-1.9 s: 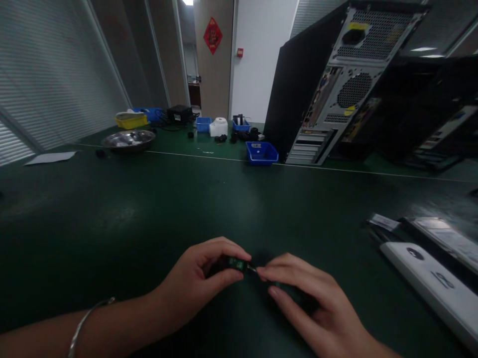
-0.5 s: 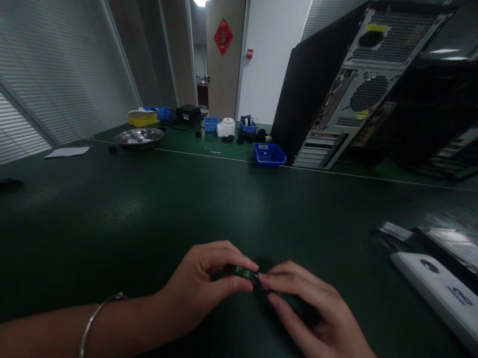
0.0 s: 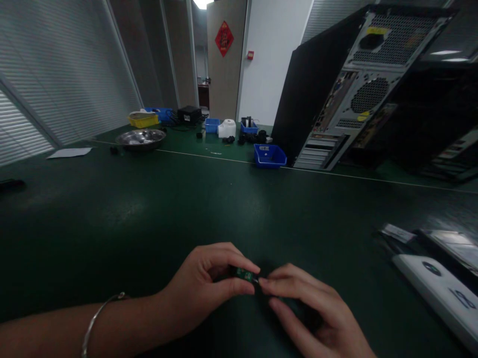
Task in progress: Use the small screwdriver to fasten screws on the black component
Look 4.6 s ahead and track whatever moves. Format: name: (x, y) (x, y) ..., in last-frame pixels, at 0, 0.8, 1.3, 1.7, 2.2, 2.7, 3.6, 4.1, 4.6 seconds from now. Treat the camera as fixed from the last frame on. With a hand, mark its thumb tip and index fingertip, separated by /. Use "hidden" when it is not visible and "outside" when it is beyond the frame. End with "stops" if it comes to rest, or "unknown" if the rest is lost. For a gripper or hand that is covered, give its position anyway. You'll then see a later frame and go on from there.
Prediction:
small green-handled screwdriver: (279, 297) (276, 300) (280, 300) (284, 285) (280, 292) (280, 292) (281, 284) (278, 288) (278, 286)
black plastic component: (236, 271) (244, 255) (244, 264) (237, 258) (235, 268) (239, 268) (238, 303) (238, 309) (236, 300)
tiny green circuit board: (245, 274) (251, 253) (251, 269) (245, 263) (246, 273) (248, 272) hidden hidden (256, 296)
left hand: (256, 290)/(262, 275) (241, 258)/(259, 243) (247, 279)/(262, 252) (246, 274)/(257, 262) (248, 280)/(257, 270) (253, 286)/(257, 268) (249, 309)/(263, 306) (257, 345)/(243, 296) (249, 323)/(242, 295)
right hand: (276, 299)/(255, 289) (273, 311)/(257, 277) (275, 310)/(259, 280) (283, 292)/(264, 273) (280, 298)/(257, 283) (279, 295)/(256, 282) (279, 289)/(262, 274) (275, 297)/(264, 292) (275, 296)/(265, 293)

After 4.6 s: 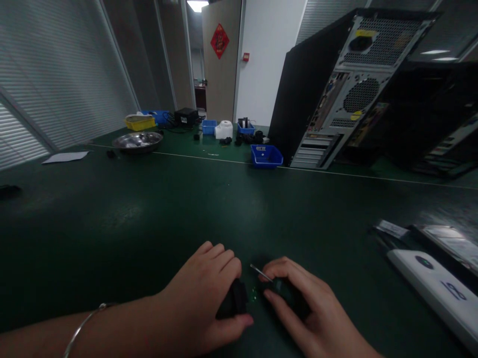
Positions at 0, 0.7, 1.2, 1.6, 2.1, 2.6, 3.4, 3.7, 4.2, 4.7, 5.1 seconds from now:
small green-handled screwdriver: (276, 284) (284, 280) (283, 296) (279, 298) (283, 284) (283, 283) (276, 289) (274, 289) (275, 292) (276, 292) (274, 296)
black plastic component: (235, 299) (250, 270) (252, 288) (252, 296) (254, 290) (205, 206) (235, 262) (232, 267) (236, 269) (240, 261) (250, 290)
tiny green circuit board: (254, 294) (254, 294) (255, 293) (255, 291) (256, 289) (250, 279) (240, 264) (242, 269) (244, 272) (243, 261) (252, 294)
left hand: (248, 321)/(240, 294) (253, 295)/(263, 259) (262, 311)/(281, 297) (263, 323)/(279, 314) (261, 302)/(271, 276) (210, 205)/(218, 201) (247, 276)/(257, 263) (249, 281)/(258, 265) (252, 289)/(260, 273) (251, 269)/(258, 256) (254, 285)/(255, 256)
right hand: (272, 294)/(262, 291) (274, 285)/(266, 286) (276, 303)/(264, 300) (268, 305)/(257, 300) (269, 294)/(263, 284) (275, 290)/(266, 285) (274, 297)/(253, 280) (273, 294)/(250, 278) (272, 299)/(250, 282) (272, 297)/(252, 274) (274, 306)/(249, 284)

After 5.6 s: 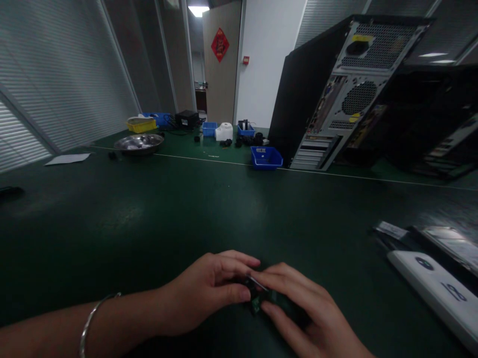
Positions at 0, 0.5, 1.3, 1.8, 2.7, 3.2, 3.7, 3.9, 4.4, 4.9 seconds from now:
small green-handled screwdriver: (272, 294) (275, 296) (277, 286) (278, 289) (277, 287) (275, 279) (252, 282) (253, 282) stops
black plastic component: (253, 295) (253, 292) (240, 257) (238, 262) (241, 260) (231, 239) (227, 242) (225, 240) (217, 252) (220, 255)
tiny green circuit board: (255, 304) (251, 286) (245, 261) (244, 266) (242, 283) (242, 283) hidden hidden hidden hidden
left hand: (255, 301)/(269, 289) (264, 323)/(272, 306) (246, 268)/(248, 251) (247, 275)/(253, 259) (246, 267)/(250, 255) (234, 236)/(239, 229) (231, 236)/(232, 225) (225, 231)/(232, 220) (221, 246)/(227, 227) (225, 245)/(229, 233)
right hand: (270, 306)/(248, 283) (269, 306)/(250, 280) (277, 292)/(255, 273) (275, 293)/(250, 275) (277, 291)/(254, 271) (273, 284)/(263, 286) (248, 288)/(239, 284) (253, 291)/(238, 283) (250, 294)/(243, 273) (247, 290)/(239, 269)

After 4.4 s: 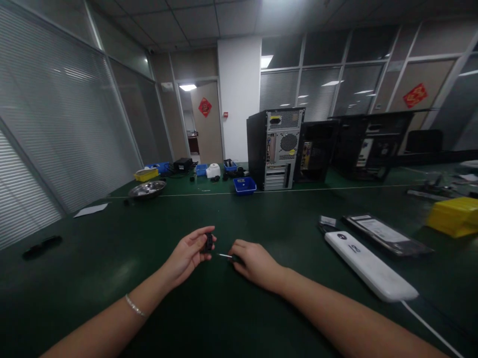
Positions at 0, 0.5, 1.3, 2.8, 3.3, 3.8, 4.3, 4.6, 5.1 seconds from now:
small green-handled screwdriver: (235, 259) (234, 260) (235, 247) (236, 252) (232, 259) (231, 263) (232, 260) (234, 258) (234, 242)
black plastic component: (208, 242) (211, 245) (220, 255) (222, 251) (223, 252) (221, 250) (222, 246) (219, 248) (217, 245)
tiny green circuit board: hidden hidden (224, 258) hidden hidden hidden hidden hidden (213, 245)
left hand: (210, 237)/(213, 228) (213, 238)/(215, 232) (224, 250)/(227, 244) (227, 253)/(232, 246) (227, 256)/(230, 249) (229, 258)/(225, 247) (228, 258)/(227, 246) (224, 253)/(230, 248) (219, 249)/(228, 236)
right hand: (230, 266)/(226, 257) (229, 265)/(224, 256) (226, 253)/(223, 254) (229, 257)/(224, 254) (228, 264)/(222, 256) (232, 267)/(223, 256) (235, 268)/(222, 256) (234, 260)/(221, 249) (235, 249)/(226, 238)

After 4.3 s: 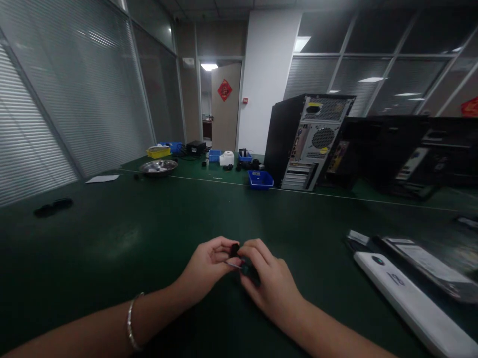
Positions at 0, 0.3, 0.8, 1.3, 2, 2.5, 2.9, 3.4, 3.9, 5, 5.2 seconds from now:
small green-handled screwdriver: (245, 268) (248, 267) (249, 248) (247, 261) (245, 263) (245, 261) (249, 264) (244, 263) (244, 264) (249, 261) (247, 262)
black plastic component: (235, 250) (232, 252) (228, 246) (220, 251) (222, 252) (221, 251) (222, 252) (220, 252) (221, 251) (233, 247) (232, 250)
left hand: (243, 267)/(240, 251) (238, 260)/(244, 254) (230, 252)/(242, 239) (230, 260)/(234, 251) (231, 259)/(235, 251) (231, 259)/(235, 252) (232, 259)/(236, 254) (231, 261)/(235, 252) (231, 260)/(235, 251) (231, 251)/(235, 244) (231, 252)/(236, 245)
right hand: (247, 278)/(234, 262) (247, 270)/(235, 254) (249, 256)/(240, 241) (245, 267)/(229, 254) (243, 266)/(227, 258) (242, 266)/(229, 256) (242, 265)/(231, 255) (242, 268)/(229, 256) (239, 269)/(229, 256) (245, 268)/(237, 250) (244, 268)/(236, 250)

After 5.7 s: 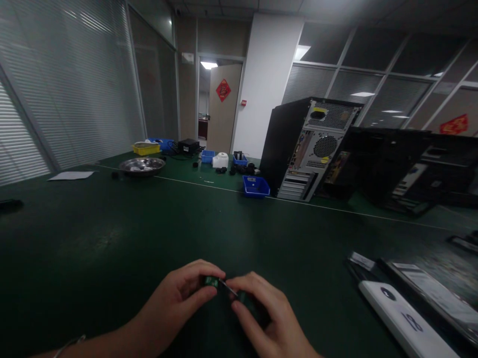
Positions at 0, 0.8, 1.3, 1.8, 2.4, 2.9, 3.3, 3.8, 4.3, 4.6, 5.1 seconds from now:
small green-handled screwdriver: (241, 297) (240, 303) (240, 303) (241, 306) (243, 299) (244, 295) (247, 300) (244, 314) (260, 304) (255, 308) (242, 318)
black plastic component: (207, 281) (208, 287) (209, 286) (211, 287) (216, 289) (209, 322) (203, 323) (216, 324) (223, 302) (223, 304) (227, 293)
tiny green circuit board: (211, 282) (212, 288) (212, 286) (213, 286) (211, 283) (220, 330) (225, 327) (227, 325) (233, 299) (233, 302) hidden
left hand: (218, 290)/(227, 280) (215, 293)/(229, 288) (216, 290)/(227, 287) (216, 291)/(227, 287) (218, 290)/(226, 289) (223, 343)/(228, 334) (229, 354)/(219, 316) (214, 350)/(220, 322) (228, 334)/(231, 288) (233, 334)/(233, 292) (234, 310)/(233, 287)
right hand: (238, 306)/(224, 291) (236, 306)/(221, 298) (233, 305)/(221, 300) (235, 308)/(220, 301) (235, 302)/(224, 295) (236, 296)/(226, 292) (240, 312)/(236, 306) (235, 340)/(233, 325) (238, 314)/(249, 311) (238, 316)/(247, 317) (231, 323)/(232, 326)

